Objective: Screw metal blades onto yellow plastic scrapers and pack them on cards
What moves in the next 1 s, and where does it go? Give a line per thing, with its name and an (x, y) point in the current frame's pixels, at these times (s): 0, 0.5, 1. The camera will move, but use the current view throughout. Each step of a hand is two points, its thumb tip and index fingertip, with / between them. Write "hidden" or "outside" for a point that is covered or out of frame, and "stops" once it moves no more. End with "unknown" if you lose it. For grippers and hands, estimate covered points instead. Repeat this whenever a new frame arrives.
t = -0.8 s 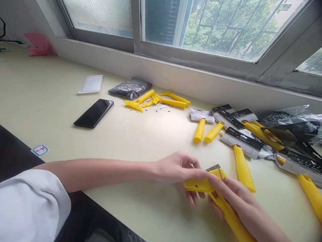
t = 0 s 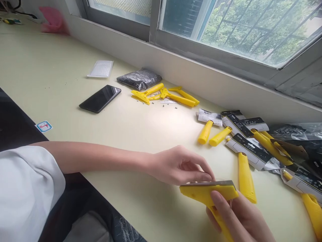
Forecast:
yellow plastic scraper with metal blade: (211, 200) (206, 199) (219, 195)
left hand: (210, 182)/(215, 183) (211, 186)/(213, 189) (214, 181)/(209, 192)

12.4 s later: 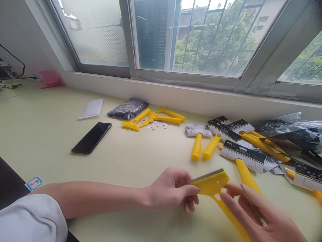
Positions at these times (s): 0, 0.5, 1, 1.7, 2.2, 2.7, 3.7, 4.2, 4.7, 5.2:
yellow plastic scraper with metal blade: (217, 195) (208, 177) (205, 177) (199, 173) (202, 173) (201, 173) (199, 166) stops
small metal screwdriver: hidden hidden (250, 188) (207, 203) (208, 202) (208, 204) (200, 194) (194, 196) (189, 194) (194, 200)
left hand: (207, 190)/(196, 194) (198, 174)/(194, 178) (194, 171)/(189, 176) (190, 173)/(185, 173) (191, 174)/(185, 174) (191, 175)/(189, 174) (188, 169)/(187, 170) (189, 169)/(187, 170) (186, 168)/(185, 171) (186, 169)/(188, 171)

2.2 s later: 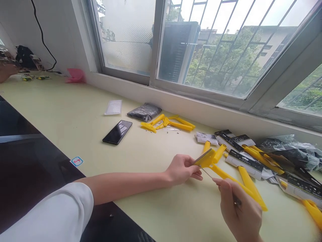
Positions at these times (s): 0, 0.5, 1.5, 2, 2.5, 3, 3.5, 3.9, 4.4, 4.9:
yellow plastic scraper with metal blade: (214, 168) (214, 168) (212, 163) stops
small metal screwdriver: (221, 186) (221, 187) (216, 179) (213, 177) (210, 175) (212, 182) (214, 175) (214, 180) (213, 177) (214, 177)
left hand: (207, 167)/(199, 169) (206, 168)/(202, 170) (204, 164)/(201, 167) (204, 164)/(200, 167) (200, 164)/(198, 168) stops
right hand: (222, 184)/(216, 183) (222, 186)/(216, 185) (217, 182)/(216, 172) (218, 188)/(215, 172) (219, 189)/(214, 173) (213, 184)/(219, 183) (224, 185)/(220, 170) (218, 183)/(219, 175) (218, 184)/(217, 175) (221, 186)/(216, 170)

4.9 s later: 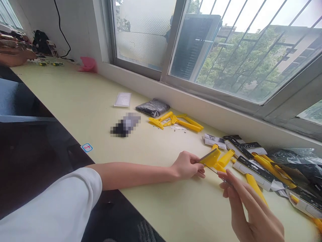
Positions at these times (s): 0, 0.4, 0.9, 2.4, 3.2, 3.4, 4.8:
small metal screwdriver: (225, 180) (223, 184) (223, 182) (232, 185) (232, 189) (232, 190) (225, 197)
left hand: (207, 168)/(205, 170) (206, 168)/(204, 167) (207, 168)/(205, 170) (207, 167)/(206, 166) (207, 168)/(206, 167) (207, 168)/(205, 165) (203, 178)/(199, 173)
right hand: (231, 190)/(229, 174) (226, 187)/(231, 191) (227, 192)/(222, 182) (238, 200)/(236, 187) unknown

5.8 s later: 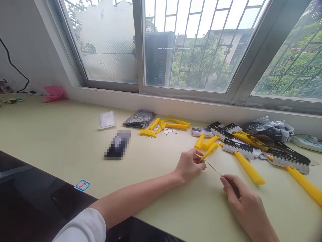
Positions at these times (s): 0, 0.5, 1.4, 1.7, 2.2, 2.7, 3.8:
left hand: (207, 165)/(203, 159) (208, 161)/(199, 158) (211, 163)/(200, 160) (210, 163)/(199, 161) (211, 165)/(200, 163) (212, 161)/(202, 160) (210, 162)/(200, 160)

